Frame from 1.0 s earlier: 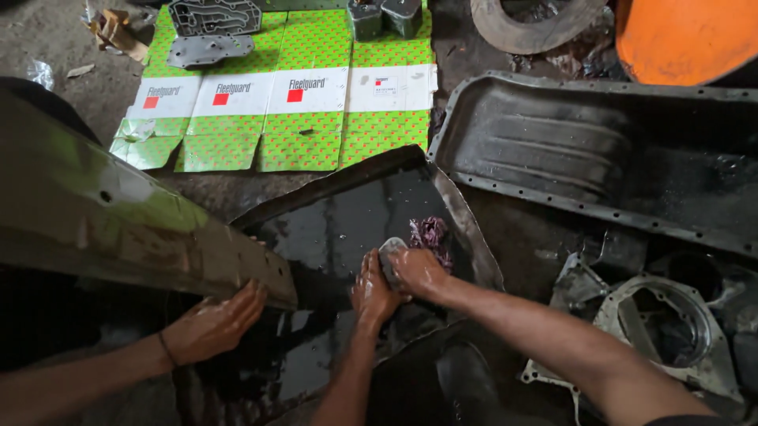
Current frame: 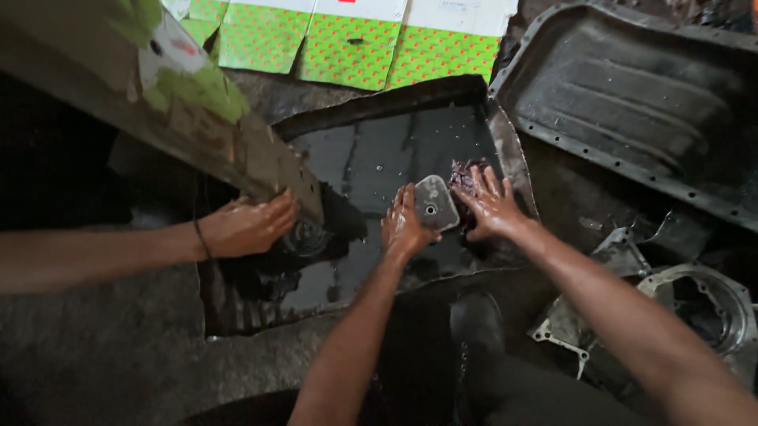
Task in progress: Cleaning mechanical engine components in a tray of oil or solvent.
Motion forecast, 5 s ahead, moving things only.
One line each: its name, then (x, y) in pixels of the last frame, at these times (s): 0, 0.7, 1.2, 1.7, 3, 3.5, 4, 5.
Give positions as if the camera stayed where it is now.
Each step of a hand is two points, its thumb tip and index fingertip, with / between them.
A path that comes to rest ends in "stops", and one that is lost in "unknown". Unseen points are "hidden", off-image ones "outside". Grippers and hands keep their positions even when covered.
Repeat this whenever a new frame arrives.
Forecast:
small rectangular metal cover with center hole: (435, 204) (430, 221) (430, 221) (430, 221) (430, 221) (430, 221) (420, 221) (416, 209)
purple cleaning rag: (467, 185) (468, 184) (427, 202) hidden (438, 198) (461, 177) (428, 191) (437, 196)
left hand: (439, 239)/(406, 182) (370, 175)/(393, 174) (403, 190)/(429, 182) (447, 184)/(448, 178) (420, 181)/(426, 182) (425, 176)/(415, 164) (436, 246)/(398, 190) (433, 241)/(400, 190)
right hand: (467, 237)/(454, 183) (472, 172)/(468, 168) (421, 169)/(421, 185) (454, 165)/(428, 186) (457, 178)/(443, 186) (446, 175)/(449, 164) (420, 199)/(418, 166) (443, 206)/(425, 190)

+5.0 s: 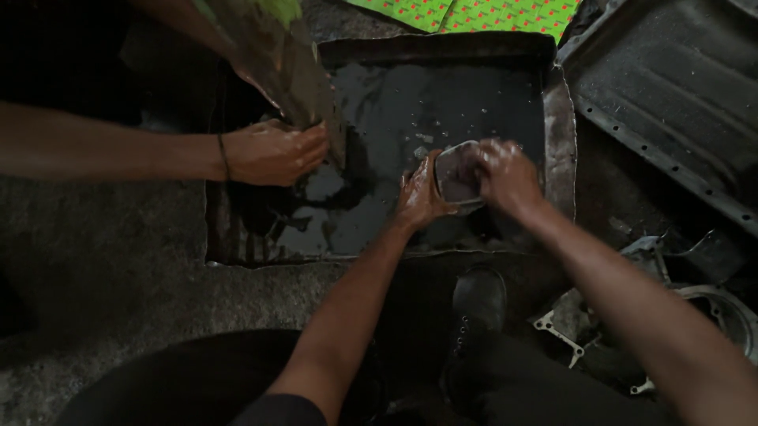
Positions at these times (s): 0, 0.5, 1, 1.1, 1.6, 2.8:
purple cleaning rag: (474, 166) (470, 182) (465, 185) (464, 185) (460, 185) (505, 207)
right hand: (481, 179)/(466, 157) (470, 206)/(455, 183) (459, 189)/(470, 161) (458, 189)/(466, 164) (457, 177)/(474, 163) (496, 187)/(515, 176)

